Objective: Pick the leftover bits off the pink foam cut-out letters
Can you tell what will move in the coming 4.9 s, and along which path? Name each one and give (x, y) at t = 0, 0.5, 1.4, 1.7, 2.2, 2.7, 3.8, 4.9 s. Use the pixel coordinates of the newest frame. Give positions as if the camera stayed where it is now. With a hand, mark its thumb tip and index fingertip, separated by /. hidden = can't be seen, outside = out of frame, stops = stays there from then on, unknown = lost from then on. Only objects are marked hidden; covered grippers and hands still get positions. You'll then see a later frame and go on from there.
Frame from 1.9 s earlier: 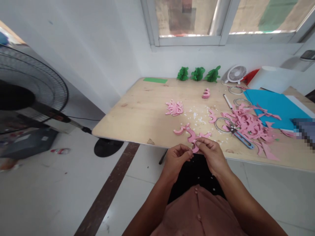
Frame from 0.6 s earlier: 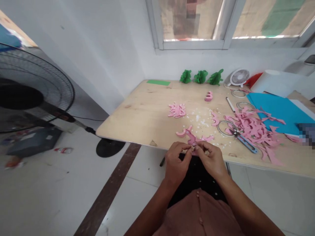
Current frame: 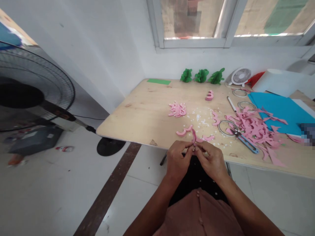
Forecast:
pink foam cut-out shaped like a 3: (194, 139) (194, 140) (195, 141) (197, 139) (199, 139) (197, 139) (196, 143) (198, 146)
left hand: (192, 148)/(194, 145) (192, 147)/(194, 148) (192, 145)/(192, 144) (188, 140)/(189, 138) (191, 135)/(192, 133) (195, 134)/(192, 129) (195, 133)/(195, 132) (195, 138)/(198, 134)
right hand: (197, 148)/(192, 147) (197, 150)/(193, 150) (198, 146)/(195, 149) (200, 144)/(197, 147) (201, 143)/(199, 146) (199, 144)/(195, 145) (196, 135)/(195, 136) (196, 137)/(195, 139)

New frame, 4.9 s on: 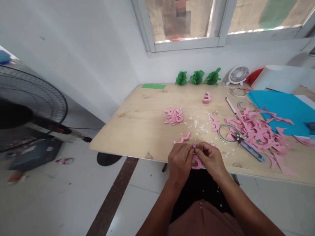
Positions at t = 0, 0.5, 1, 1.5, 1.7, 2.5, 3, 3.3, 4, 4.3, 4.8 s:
pink foam cut-out shaped like a 3: (197, 160) (197, 162) (198, 162) (198, 160) (198, 160) (200, 157) (201, 157) (195, 151) (192, 148) (194, 145) (195, 144)
left hand: (193, 150)/(196, 146) (193, 149)/(195, 147) (194, 148)/(195, 148) (189, 146)/(190, 144) (188, 147)/(190, 144) (191, 150)/(193, 148) (197, 158)/(200, 159) (192, 152)/(193, 153) (189, 149)/(189, 148) (191, 154)/(191, 149) (193, 160)/(194, 153)
right hand: (195, 150)/(193, 151) (194, 151)/(192, 152) (195, 151)/(194, 152) (195, 151)/(194, 151) (197, 150)/(195, 150) (200, 148)/(200, 148) (201, 147)/(200, 147) (201, 149)/(198, 143) (193, 156)/(193, 157) (196, 153)/(197, 156) (197, 152)/(196, 153)

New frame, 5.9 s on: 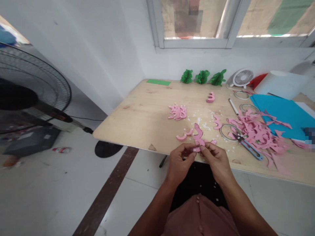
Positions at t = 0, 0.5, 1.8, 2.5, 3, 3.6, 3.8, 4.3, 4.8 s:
left hand: (196, 154)/(197, 147) (196, 152)/(197, 151) (195, 145)/(194, 144) (195, 152)/(195, 149) (195, 152)/(195, 150) (195, 152)/(196, 148) (195, 152)/(196, 148) (193, 151)/(193, 147) (192, 152)/(193, 150)
right hand: (201, 147)/(200, 154) (200, 148)/(197, 148) (198, 149)/(194, 148) (199, 147)/(197, 150) (199, 149)/(197, 152) (198, 151)/(197, 154) stops

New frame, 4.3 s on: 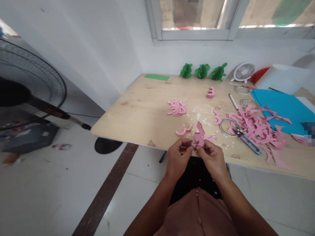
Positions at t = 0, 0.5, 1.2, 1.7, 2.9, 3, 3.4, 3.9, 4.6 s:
left hand: (193, 147)/(193, 143) (192, 147)/(193, 146) (191, 147)/(194, 145) (191, 147)/(194, 145) (192, 147)/(192, 146) (192, 148)/(192, 146) (190, 147)/(191, 146) (192, 148)/(189, 147) (189, 150)/(191, 152)

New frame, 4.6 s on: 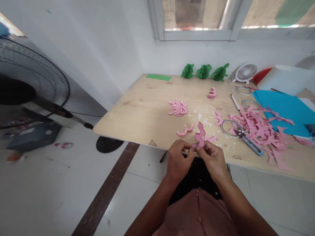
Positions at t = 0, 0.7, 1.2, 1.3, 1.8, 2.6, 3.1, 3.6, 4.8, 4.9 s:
pink foam cut-out shaped like a 3: (200, 136) (213, 134) (213, 134) (214, 134) (214, 135) (209, 131) (210, 132) (211, 133) (208, 134) (208, 134)
pink foam cut-out shaped like a 3: (185, 131) (185, 131) (185, 131) (187, 130) (186, 129) (197, 139) (197, 143) (198, 142) (198, 144) (198, 144)
left hand: (190, 150)/(192, 151) (190, 144)/(193, 142) (183, 137)/(185, 134) (184, 138)/(186, 134) (182, 137)/(182, 135) (199, 145)/(197, 142) (201, 149)/(201, 145) (197, 148)/(197, 143) stops
right hand: (196, 147)/(195, 150) (208, 144)/(208, 148) (208, 144)/(206, 145) (208, 144)/(206, 145) (209, 144)/(206, 146) (204, 143)/(203, 146) (205, 143)/(201, 142) (205, 143)/(203, 145) (204, 146)/(200, 146) (203, 146)/(200, 146)

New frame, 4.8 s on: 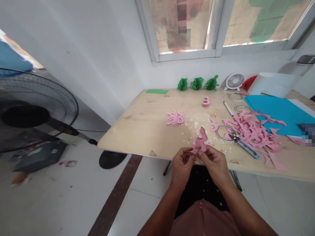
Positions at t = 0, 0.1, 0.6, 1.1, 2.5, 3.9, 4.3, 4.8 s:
pink foam cut-out shaped like a 3: (195, 151) (195, 151) (193, 153) (187, 151) (197, 152) (195, 153) (196, 148) (196, 147)
left hand: (196, 156)/(193, 150) (195, 155)/(192, 150) (192, 150)/(192, 153) (185, 150)/(184, 152) (194, 146)/(193, 147) (192, 146)/(191, 147) (191, 146)/(190, 148) (191, 147)/(187, 147)
right hand: (198, 152)/(196, 153) (198, 152)/(195, 152) (196, 154)/(194, 156) (199, 151)/(198, 155) (194, 158)/(193, 157) (193, 158)/(190, 156) (194, 159)/(189, 155) (193, 159)/(189, 154)

